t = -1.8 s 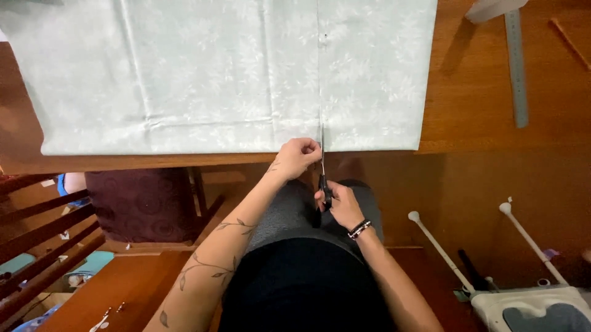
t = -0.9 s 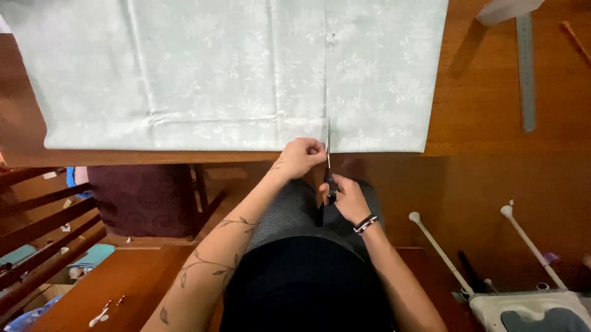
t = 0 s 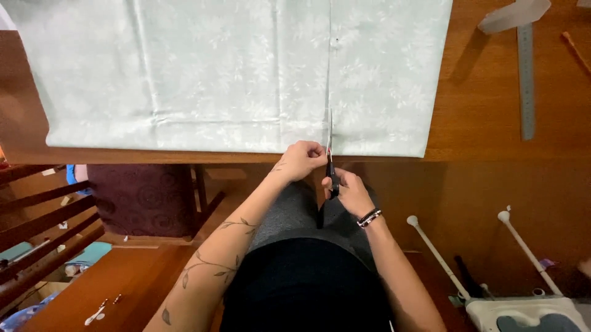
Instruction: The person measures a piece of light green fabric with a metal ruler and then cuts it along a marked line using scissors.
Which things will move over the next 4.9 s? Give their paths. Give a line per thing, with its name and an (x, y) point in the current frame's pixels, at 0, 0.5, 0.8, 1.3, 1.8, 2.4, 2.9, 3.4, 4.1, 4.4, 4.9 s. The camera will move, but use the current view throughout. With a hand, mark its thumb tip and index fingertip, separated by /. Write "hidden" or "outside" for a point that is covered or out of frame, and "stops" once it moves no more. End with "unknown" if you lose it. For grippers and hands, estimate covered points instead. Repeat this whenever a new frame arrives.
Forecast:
black-handled scissors: (331, 162) (332, 162) (332, 157) (332, 154) (330, 151) (331, 146) (331, 154) (344, 178) (337, 160) (337, 162) (330, 140)
light green fabric: (242, 70) (241, 73) (242, 72) (241, 71) (241, 71) (241, 71) (240, 69) (234, 56) (231, 40) (230, 42) (233, 46)
left hand: (330, 161)/(324, 162) (330, 161)/(324, 162) (329, 160)/(322, 161) (328, 161)/(320, 162) (328, 161)/(321, 162) (325, 161)/(319, 162) (317, 156)/(312, 158) (303, 110)/(299, 113) (317, 123)/(318, 119) (320, 116)/(319, 116) (319, 117)/(319, 117)
right hand: (317, 177)/(327, 191) (317, 177)/(327, 192) (317, 173)/(328, 189) (317, 170)/(325, 181) (315, 167)/(326, 184) (318, 162)/(329, 178) (321, 165)/(330, 184) (333, 207)/(349, 212) (332, 182)/(335, 177) (329, 175)/(328, 196) (321, 156)/(317, 177)

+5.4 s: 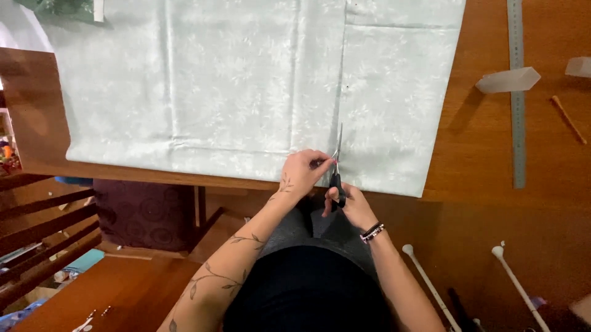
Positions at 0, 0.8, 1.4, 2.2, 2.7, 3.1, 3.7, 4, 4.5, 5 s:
black-handled scissors: (336, 171) (335, 172) (336, 165) (336, 160) (336, 156) (336, 157) (336, 154) stops
left hand: (332, 159)/(330, 159) (331, 161)/(331, 160) (330, 161)/(329, 163) (327, 161)/(324, 163) (325, 161)/(322, 162) (323, 159)/(320, 161) stops
right hand: (326, 188)/(324, 202) (321, 188)/(327, 204) (322, 178)/(327, 196) (326, 172)/(326, 194) (321, 170)/(329, 188) (323, 172)/(327, 188) (326, 169)/(328, 187) (323, 170)/(329, 186) stops

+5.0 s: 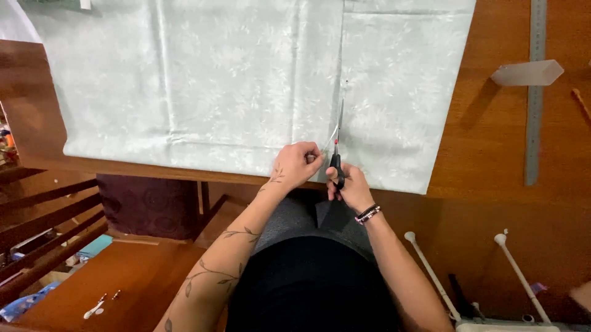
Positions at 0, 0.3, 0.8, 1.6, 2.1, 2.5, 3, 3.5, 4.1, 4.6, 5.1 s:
black-handled scissors: (336, 148) (336, 148) (336, 144) (336, 139) (335, 134) (335, 134) (336, 128) (336, 121) stops
light green fabric: (257, 83) (257, 83) (257, 83) (257, 83) (257, 83) (256, 83) (257, 83) (257, 82) (256, 81) (254, 78) (252, 69)
left hand: (320, 158)/(319, 161) (321, 157)/(318, 162) (321, 158)/(317, 162) (321, 158)/(317, 162) (320, 160)/(315, 162) (320, 160)/(315, 162) (318, 161)/(315, 163) (319, 162)/(316, 163) (320, 162)/(316, 161) (320, 162)/(315, 162) (317, 98)/(317, 87)
right hand: (321, 165)/(330, 183) (321, 165)/(331, 182) (321, 161)/(332, 180) (321, 156)/(332, 176) (319, 149)/(330, 167) (322, 151)/(331, 169) (321, 146)/(329, 164) (321, 137)/(328, 155) (323, 141)/(330, 157) (323, 136)/(329, 151) (320, 132)/(329, 153)

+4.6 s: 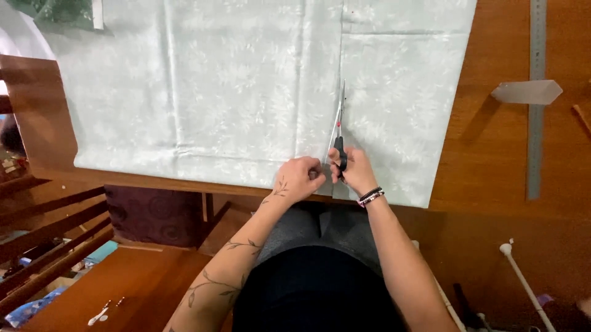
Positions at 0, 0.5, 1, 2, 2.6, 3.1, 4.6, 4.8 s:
black-handled scissors: (339, 132) (340, 134) (341, 132) (339, 124) (341, 118) (341, 118) (354, 161) (373, 161)
light green fabric: (260, 95) (258, 87) (257, 80) (259, 78) (258, 78) (259, 77) (256, 69) (256, 74)
left hand: (323, 176)/(319, 176) (321, 116)/(321, 104) (346, 111)/(339, 108) (338, 111)/(338, 110) (336, 113)/(336, 112) (337, 113)/(336, 113) (313, 55)/(311, 73) (322, 59)/(318, 73)
right hand: (326, 151)/(332, 166) (324, 148)/(332, 168) (327, 148)/(334, 166) (323, 140)/(335, 158) (327, 130)/(335, 152) (328, 133)/(338, 153) (355, 188)/(360, 182) (356, 176)/(372, 184)

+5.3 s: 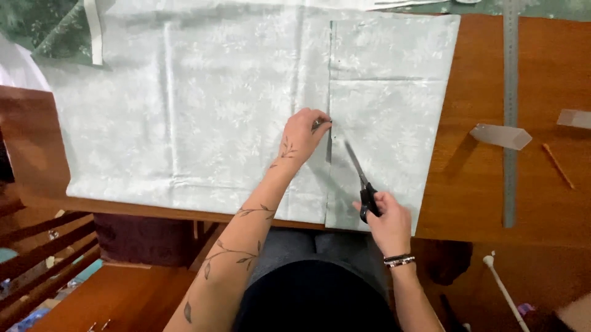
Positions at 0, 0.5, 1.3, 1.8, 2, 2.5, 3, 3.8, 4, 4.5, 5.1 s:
black-handled scissors: (364, 182) (369, 174) (377, 169) (387, 153) (413, 105) (484, 23) (458, 34) (401, 136) (393, 143) (388, 158) (391, 159)
left hand: (331, 125)/(327, 121) (338, 126)/(331, 121) (335, 142)/(325, 125) (333, 136)/(329, 130) (333, 137)/(328, 132) (332, 109)/(327, 105) (339, 113)/(331, 107) (345, 124)/(333, 119) (338, 123)/(331, 124) (319, 126)/(326, 132) (322, 128)/(325, 135)
right hand: (355, 206)/(369, 203) (349, 199)/(360, 193) (356, 190)/(368, 188) (365, 169)/(379, 169) (396, 123)/(415, 123) (449, 43)/(476, 44) (429, 60)/(454, 59) (386, 153)/(408, 156) (379, 160)/(404, 157) (367, 172)/(387, 168) (370, 174)/(379, 179)

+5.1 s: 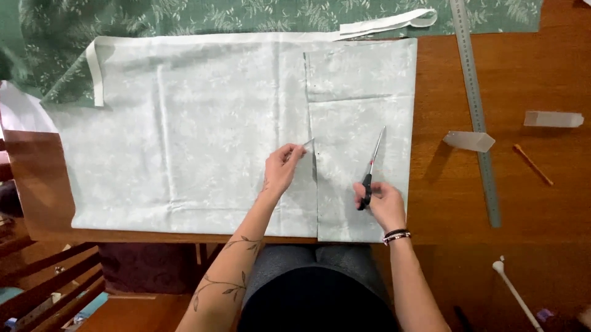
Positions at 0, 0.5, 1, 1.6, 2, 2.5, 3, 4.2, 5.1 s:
left hand: (302, 145)/(306, 151) (296, 145)/(303, 157) (328, 226)/(322, 218) (324, 223)/(329, 216) (335, 211)/(339, 201) (328, 179)/(331, 167) (328, 155)/(336, 142) (352, 139)/(335, 142) (347, 138)/(335, 145)
right hand: (352, 185)/(362, 189) (346, 192)/(351, 195) (371, 195)/(371, 189) (324, 231)/(333, 211) (351, 226)/(355, 213) (358, 230)/(364, 222) (388, 227)/(390, 222) (422, 207)/(431, 211) (425, 211)/(432, 215)

